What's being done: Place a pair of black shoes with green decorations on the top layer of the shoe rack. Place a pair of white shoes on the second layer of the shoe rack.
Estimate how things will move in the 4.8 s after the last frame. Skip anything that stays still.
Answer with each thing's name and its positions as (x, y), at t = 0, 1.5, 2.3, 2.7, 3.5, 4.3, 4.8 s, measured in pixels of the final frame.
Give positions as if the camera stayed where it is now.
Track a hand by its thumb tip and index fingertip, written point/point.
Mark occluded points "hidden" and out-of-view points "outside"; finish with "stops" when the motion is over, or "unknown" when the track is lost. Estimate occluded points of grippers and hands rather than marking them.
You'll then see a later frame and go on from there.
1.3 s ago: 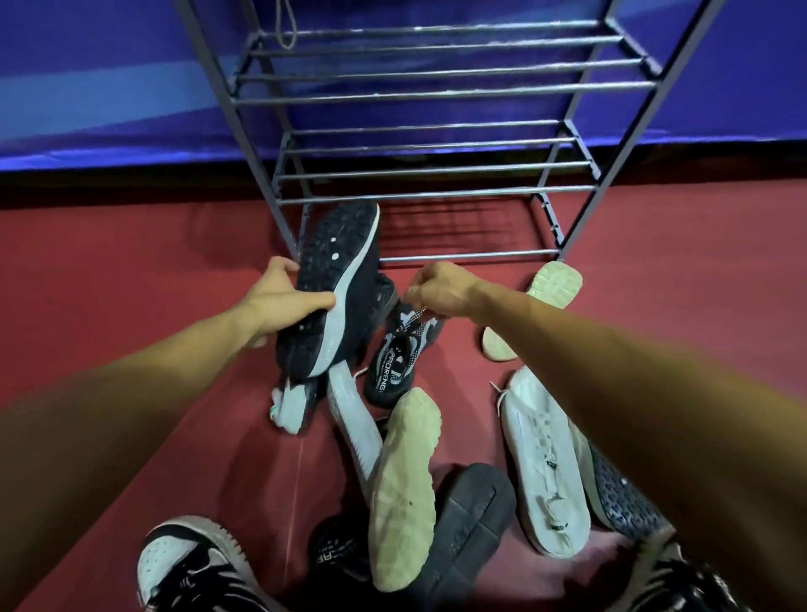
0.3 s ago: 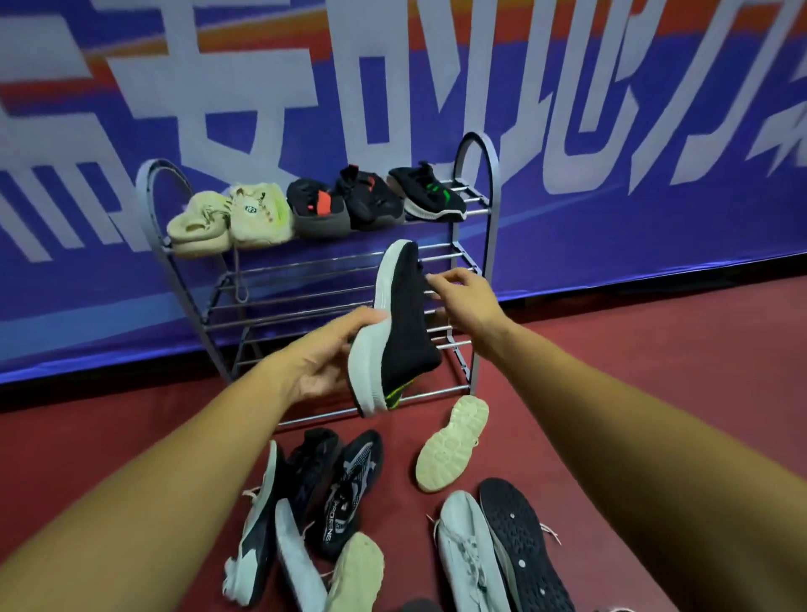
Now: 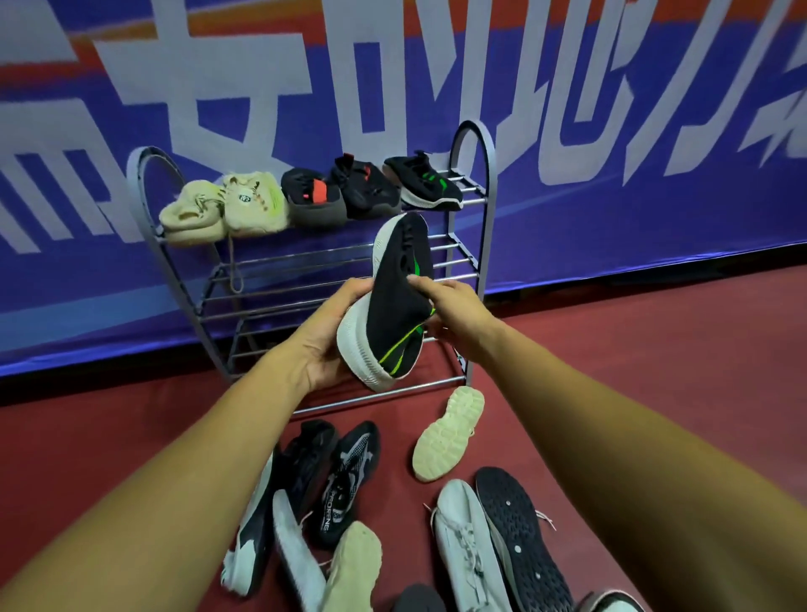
black sneaker with green accents and white sole: (391, 303) (472, 165) (464, 174) stops
white sneaker with green heel tab: (252, 530) (252, 530) (252, 530) (252, 530) (252, 530) (232, 494) (244, 489)
left hand: (388, 287)/(410, 307) (481, 180)/(473, 186) (442, 210)/(439, 213) (442, 204)/(442, 217) (316, 359)/(317, 368) (259, 486)/(251, 485) (274, 484)/(261, 478)
right hand: (407, 280)/(411, 293) (495, 174)/(494, 202) (497, 178)/(484, 197) (497, 181)/(472, 210) (350, 359)/(364, 368) (303, 429)/(319, 433) (289, 461)/(302, 462)

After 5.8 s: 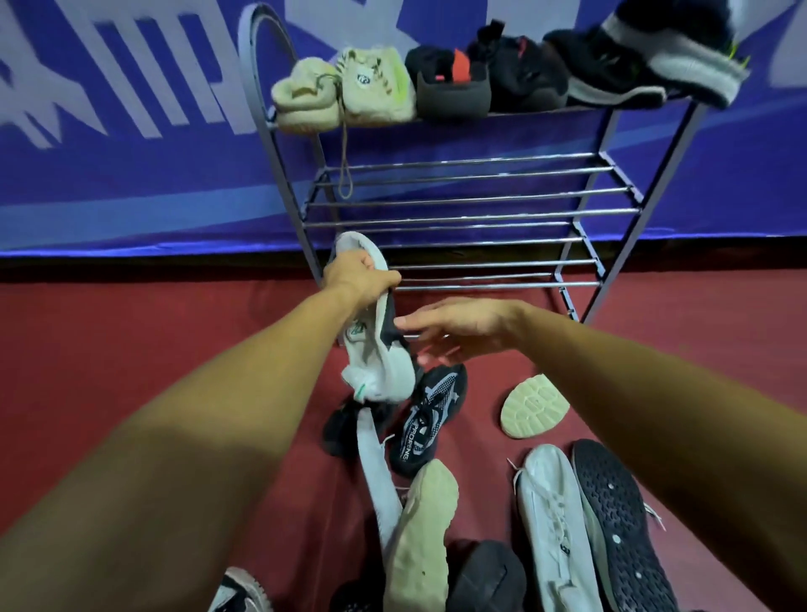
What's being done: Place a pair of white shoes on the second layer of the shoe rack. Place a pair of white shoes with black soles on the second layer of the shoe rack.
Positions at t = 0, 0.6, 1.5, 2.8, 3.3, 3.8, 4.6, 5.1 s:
white sneaker with green heel tab: (371, 322) (356, 246) (344, 203) (335, 198) stops
white sneaker with black sole: (620, 530) (620, 530) (620, 530) (620, 530) (620, 530) (620, 530) (620, 530) (633, 517)
left hand: (397, 276)/(372, 276) (336, 218)/(335, 223) (334, 236)/(337, 243) (420, 272)/(416, 290) (505, 388)/(495, 397) (544, 437)/(541, 425) (533, 461)/(520, 448) (586, 462)/(561, 459)
right hand: (394, 327)/(400, 342) (390, 294)/(386, 287) (357, 234)/(352, 234) (464, 312)/(468, 322) (531, 393)/(546, 400) (565, 422)/(565, 399) (600, 477)/(597, 449) (605, 488)/(632, 484)

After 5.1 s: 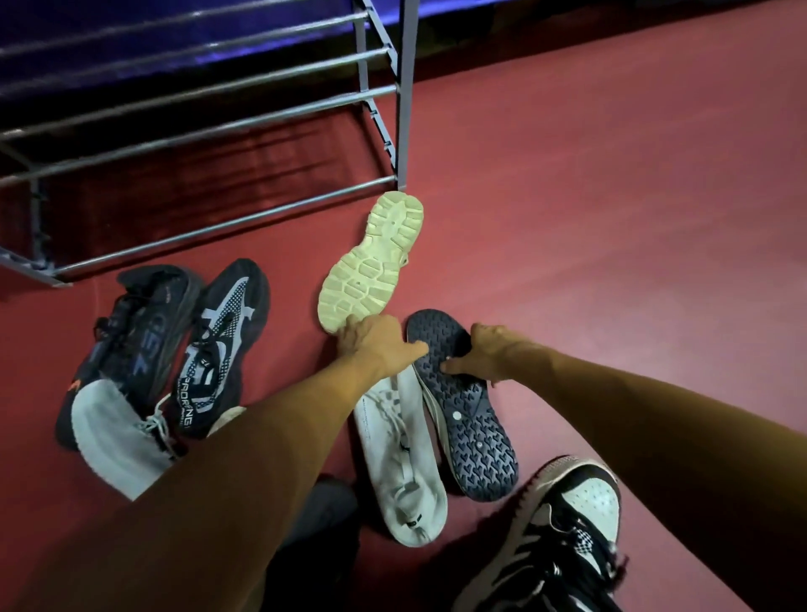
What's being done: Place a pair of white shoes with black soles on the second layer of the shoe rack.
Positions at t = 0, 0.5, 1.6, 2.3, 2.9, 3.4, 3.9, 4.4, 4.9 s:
white sneaker with black sole: (462, 404) (436, 356) outside outside outside outside outside outside outside
left hand: (418, 343)/(395, 345) (413, 289)/(398, 303) outside outside unknown
right hand: (441, 365)/(470, 346) (419, 316)/(449, 303) outside unknown

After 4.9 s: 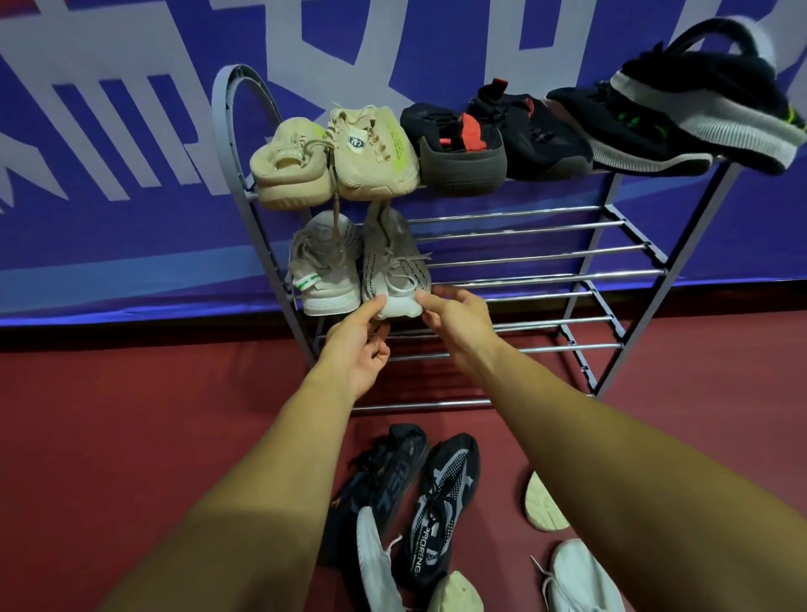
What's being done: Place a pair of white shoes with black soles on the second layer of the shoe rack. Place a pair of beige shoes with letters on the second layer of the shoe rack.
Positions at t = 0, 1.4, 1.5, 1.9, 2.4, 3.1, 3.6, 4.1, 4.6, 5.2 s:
beige sneaker with lettered heel strap: (456, 594) outside outside outside (473, 510) (471, 324) (516, 318) (498, 291) (471, 266) (456, 259)
left hand: (391, 302)/(386, 306) outside outside outside (455, 543)/(452, 565) (457, 419)/(447, 387) (455, 364)/(461, 338) (512, 330)/(502, 344) (483, 304)/(476, 307) (470, 285)/(468, 295)
right hand: (416, 297)/(425, 292) outside outside outside (487, 526)/(510, 550) (535, 308)/(498, 331) (570, 328)/(555, 345) (543, 317)/(525, 309) (506, 292)/(488, 312) (479, 285)/(469, 301)

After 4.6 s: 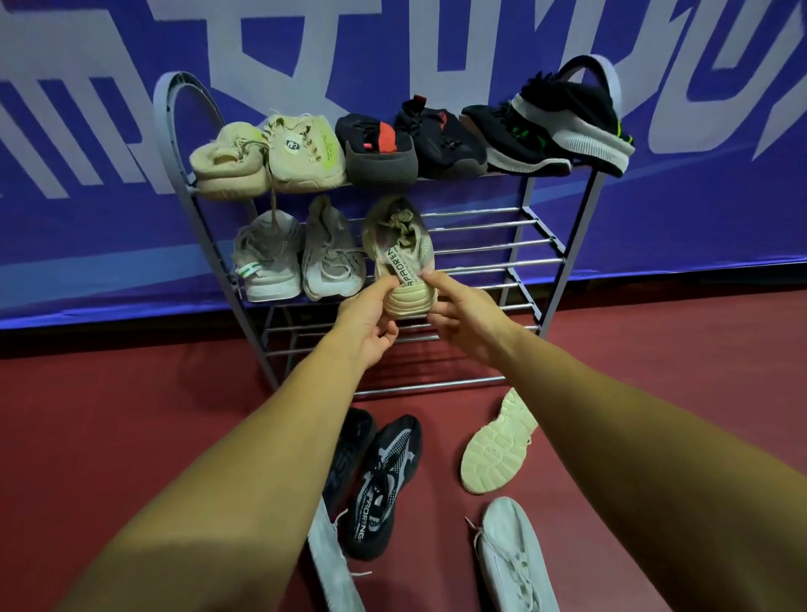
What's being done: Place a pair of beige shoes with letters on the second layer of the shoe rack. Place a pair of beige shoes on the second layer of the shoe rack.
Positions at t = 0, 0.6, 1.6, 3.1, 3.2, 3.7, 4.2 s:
beige sneaker with ridged sole: (499, 443) (499, 443) (499, 443) (474, 405) (463, 395) (474, 338) (488, 294)
left hand: (405, 284)/(400, 287) (396, 270)/(397, 280) (452, 354)/(444, 365) (464, 393)/(456, 399) (454, 382)/(450, 385) (492, 362)/(465, 332) (453, 348)/(453, 364)
right hand: (421, 272)/(410, 292) (404, 270)/(399, 286) (479, 350)/(477, 355) (495, 402)/(503, 408) (486, 394)/(491, 405) (478, 299)/(476, 388) (495, 285)/(475, 340)

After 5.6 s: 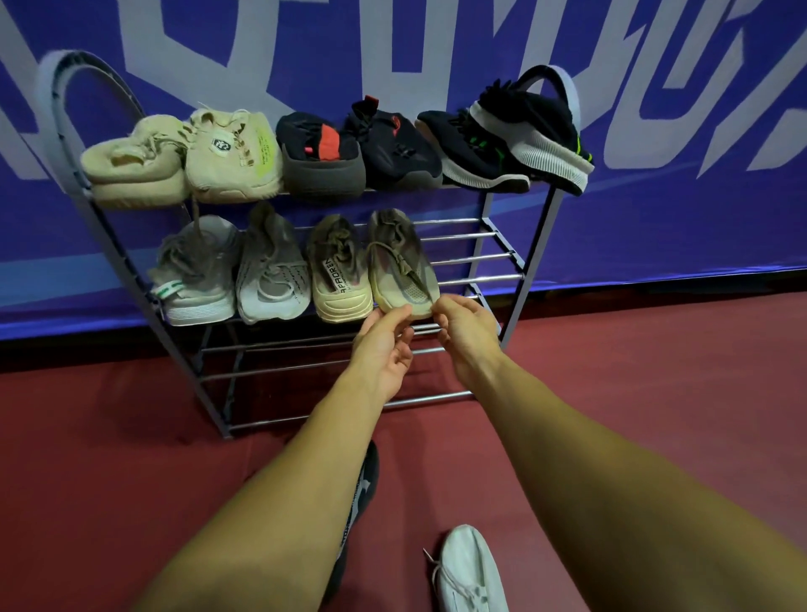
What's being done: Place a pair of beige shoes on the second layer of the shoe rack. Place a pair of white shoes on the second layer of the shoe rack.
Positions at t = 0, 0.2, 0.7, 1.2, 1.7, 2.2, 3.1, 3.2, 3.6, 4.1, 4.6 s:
white canvas lace-up shoe: outside outside outside outside outside outside (455, 473) (455, 441) (461, 313) (467, 271) (463, 254)
left hand: (415, 310)/(407, 307) (419, 307)/(412, 303) (393, 328)/(389, 332) (306, 474)/(301, 479) (268, 575)/(243, 583) (259, 572)/(251, 576) (343, 402)/(333, 417) (344, 408)/(331, 411) (409, 356)/(400, 343) (460, 307)/(461, 314) (485, 301)/(476, 300)
right hand: (432, 309)/(432, 303) (434, 304)/(432, 299) (422, 308)/(417, 320) (330, 462)/(344, 471) outside/(283, 610) outside/(270, 603) (463, 431)/(452, 434) (479, 397)/(467, 404) (490, 305)/(495, 314) (475, 295)/(488, 282) (480, 290)/(485, 294)

